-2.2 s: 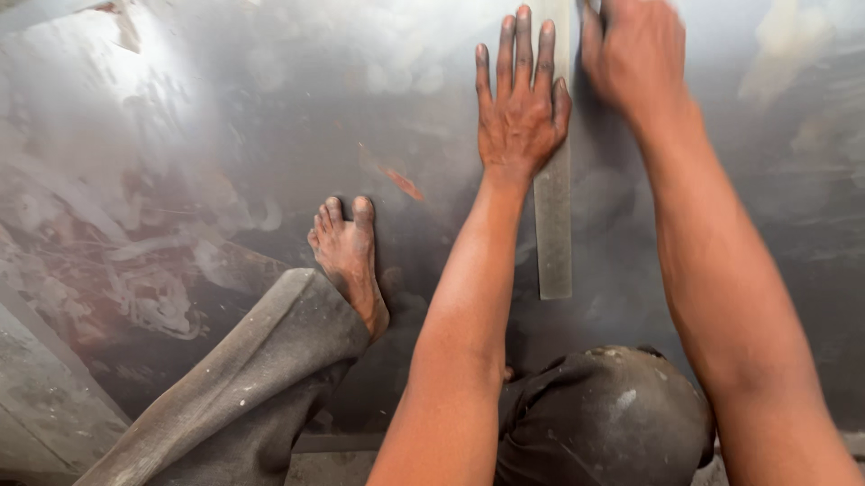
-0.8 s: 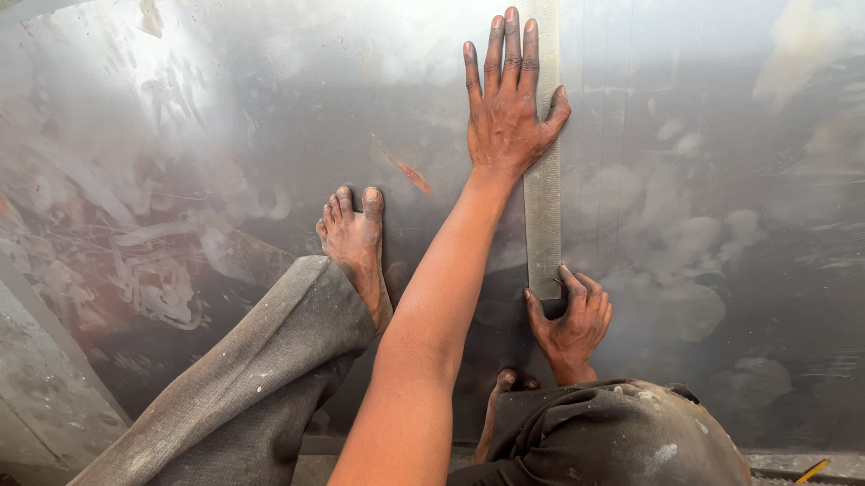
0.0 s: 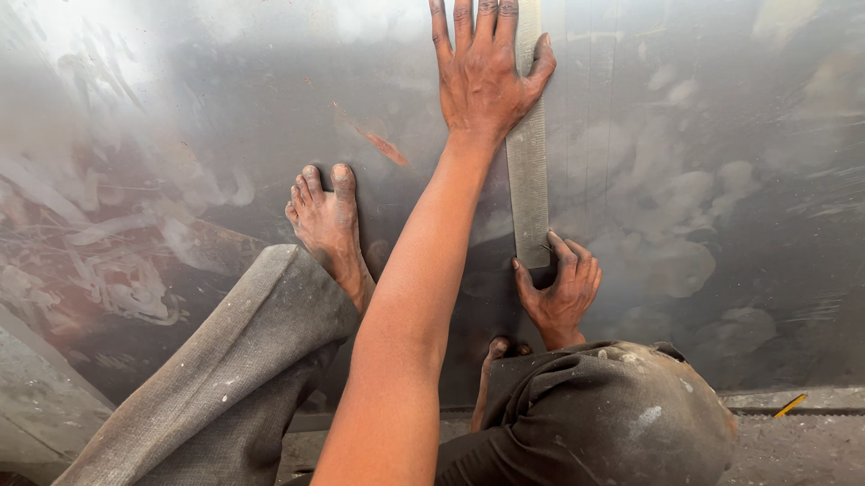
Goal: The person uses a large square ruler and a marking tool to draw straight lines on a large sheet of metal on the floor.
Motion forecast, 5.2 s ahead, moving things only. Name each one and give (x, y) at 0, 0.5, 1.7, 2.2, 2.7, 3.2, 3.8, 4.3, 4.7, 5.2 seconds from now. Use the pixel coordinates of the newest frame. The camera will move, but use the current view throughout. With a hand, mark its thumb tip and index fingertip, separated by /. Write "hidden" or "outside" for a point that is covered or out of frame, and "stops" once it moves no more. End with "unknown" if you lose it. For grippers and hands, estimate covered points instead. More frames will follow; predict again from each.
steel L-shaped square ruler: (527, 119) (523, 107) (515, 111) (513, 107) (520, 104) (523, 114) (513, 120) (509, 121) (512, 120) (525, 104)
small yellow marking tool: (551, 239) (612, 124) (553, 234) hidden hidden hidden (586, 183) hidden hidden hidden
left hand: (546, 39)/outside (536, 31)/outside (529, 25)/outside (531, 22)/outside (542, 28)/outside unknown
right hand: (513, 262)/(553, 237) (616, 141)/(610, 119) (525, 252)/(558, 226) (500, 254)/(541, 226) (496, 255)/(537, 231) (499, 253)/(540, 229) (587, 184)/(584, 164) unknown

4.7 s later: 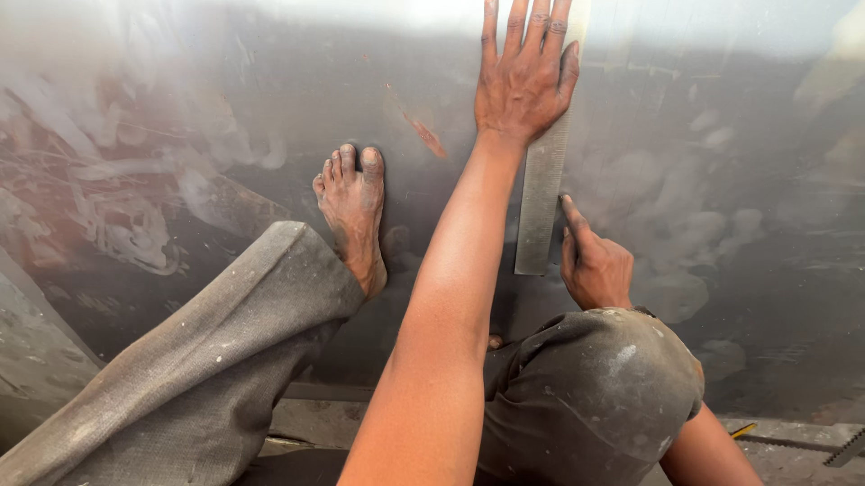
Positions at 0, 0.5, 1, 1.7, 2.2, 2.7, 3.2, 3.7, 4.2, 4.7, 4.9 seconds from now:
steel L-shaped square ruler: (551, 132) (566, 117) (520, 103) (491, 26) (662, 218) (702, 188) (689, 193) (708, 186) (692, 233) (680, 239) (691, 229)
small yellow marking tool: hidden hidden outside outside outside outside (818, 161) (833, 160) (840, 211) (856, 213) (861, 202)
left hand: (573, 41)/outside (580, 15)/outside (547, 179)/(497, 143) (400, 254)/(363, 240) (508, 269)/(465, 245) (516, 247)/(474, 215) (501, 257)/(474, 221) (529, 242)/(494, 208) (562, 266)/(522, 233) (547, 263)/(512, 221) (548, 267)/(507, 229)
right hand: (573, 217)/(570, 182) (591, 237)/(590, 198) outside outside outside outside (824, 177)/(837, 155) (842, 176)/(855, 153) (844, 223)/(846, 222) (843, 237)/(852, 233) (853, 234)/(861, 228)

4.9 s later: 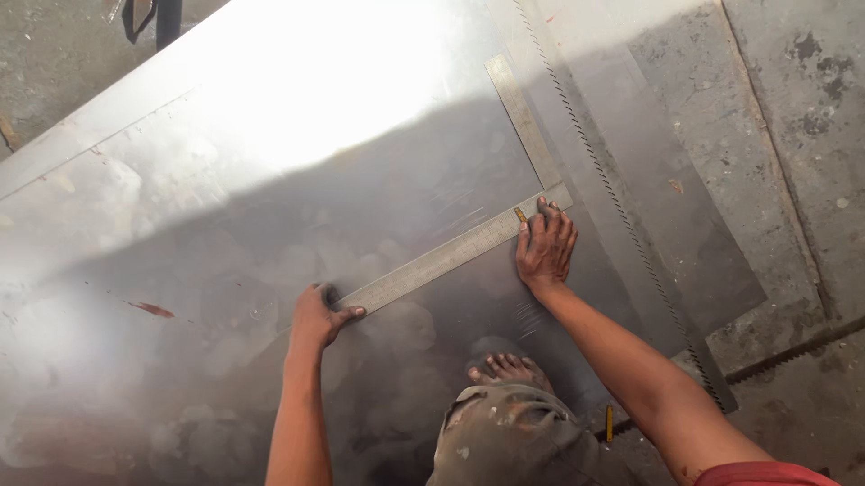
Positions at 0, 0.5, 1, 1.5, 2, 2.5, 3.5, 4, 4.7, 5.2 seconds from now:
steel L-shaped square ruler: (439, 261) (434, 250) (462, 244) (466, 243) (460, 250) (456, 245) (456, 248) (436, 265) (447, 263) (446, 260)
small yellow marking tool: (520, 215) (558, 228) (569, 227) (566, 217) (580, 268) (557, 214) (563, 215) (547, 245) stops
left hand: (362, 314)/(331, 299) (404, 294)/(369, 277) (420, 279)/(389, 258) (424, 276)/(393, 258) (420, 277)/(389, 257) (418, 276)/(385, 256) (408, 287)/(378, 268) (340, 316)/(316, 295) stops
right hand: (524, 233)/(533, 229) (567, 235)/(562, 222) (572, 233)/(570, 222) (571, 221)/(564, 213) (591, 270)/(587, 268) (565, 217)/(558, 213) (570, 218)/(572, 214) (553, 247)/(554, 243) stops

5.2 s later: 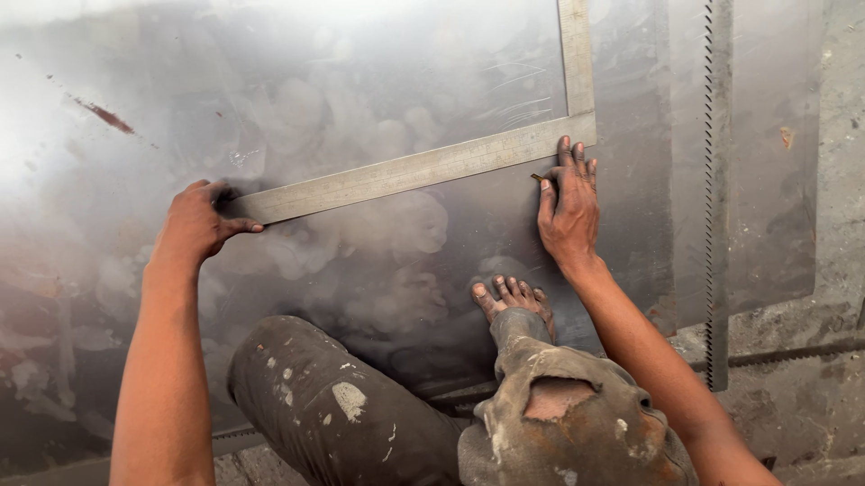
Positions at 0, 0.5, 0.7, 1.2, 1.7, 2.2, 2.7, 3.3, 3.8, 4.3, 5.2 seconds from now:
steel L-shaped square ruler: (406, 173) (413, 168) (413, 168) (366, 188) (309, 136) (283, 132) stops
small yellow marking tool: (538, 178) (537, 177) (538, 177) (614, 137) (705, 141) hidden hidden hidden hidden hidden hidden
long toothed saw blade: (720, 115) (720, 115) (720, 115) (720, 115) (774, 30) outside outside outside outside outside outside
left hand: (263, 235)/(233, 198) (258, 231)/(232, 191) (258, 232)/(232, 191) (308, 245)/(260, 206) (334, 260)/(281, 258) outside outside outside outside outside outside
right hand: (549, 181)/(546, 179) (548, 182)/(558, 151) (549, 182)/(565, 146) (619, 155)/(619, 138) (687, 146)/(709, 141) (658, 190)/(651, 204) (561, 236)/(581, 219) (566, 211)/(583, 210) (550, 222)/(568, 221) (554, 223)/(572, 211) (572, 222)/(592, 217)

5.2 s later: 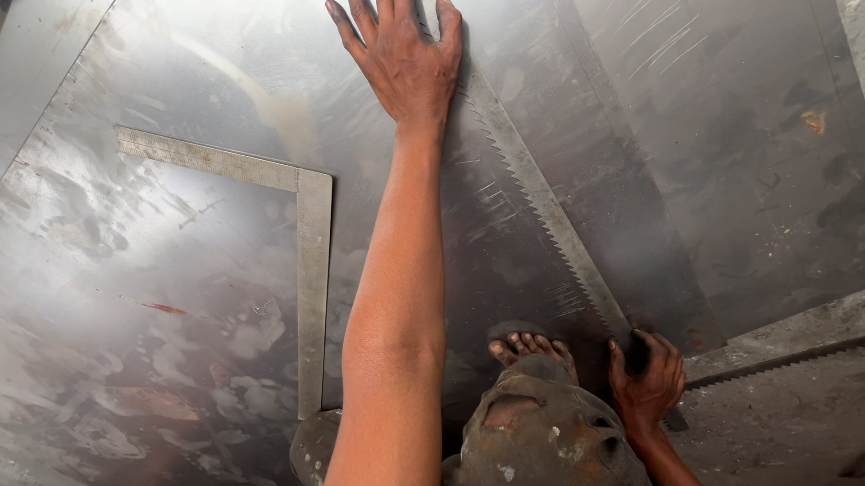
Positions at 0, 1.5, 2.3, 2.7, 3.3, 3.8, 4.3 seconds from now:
small yellow marking tool: hidden hidden hidden hidden (651, 324) outside outside
long toothed saw blade: (503, 135) (504, 106) (509, 115) (518, 113) (517, 145) (509, 108) (508, 92)
left hand: (445, 3)/outside outside outside outside (528, 189)/(470, 77) (512, 176)/(502, 100) (511, 161)/(502, 90)
right hand: (611, 343)/(642, 332) (604, 344)/(628, 342) (590, 351)/(622, 349) (589, 360)/(620, 353) (624, 336)/(650, 306) outside outside

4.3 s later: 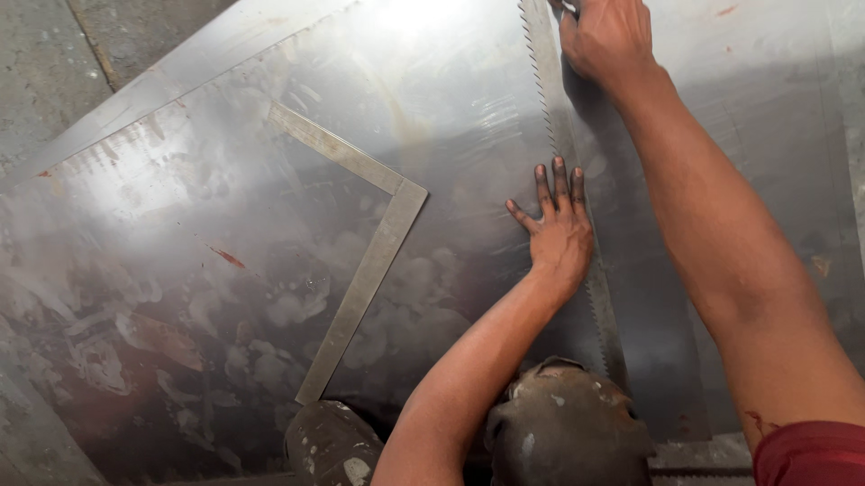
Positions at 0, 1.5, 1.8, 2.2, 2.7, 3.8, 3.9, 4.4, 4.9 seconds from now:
steel L-shaped square ruler: (362, 290) (362, 290) (362, 290) (362, 290) (362, 290) (403, 220) (403, 220) (392, 243) (396, 252)
small yellow marking tool: (566, 7) hidden (740, 368) (739, 376) outside hidden hidden (770, 251) (716, 277)
long toothed saw blade: (568, 169) (595, 218) (597, 216) (616, 200) outside stops
left hand: (571, 231)/(572, 174) (587, 200)/(547, 119) (590, 207)/(550, 117) (618, 192)/(577, 100) (420, 289)/(384, 272) (368, 364)/(346, 344) (358, 362)/(340, 340) (337, 378)/(319, 352) (346, 397)/(328, 369)
right hand: (573, 17)/(569, 9) (705, 407)/(700, 374) (748, 390)/(742, 371) (719, 388)/(742, 377) outside unknown

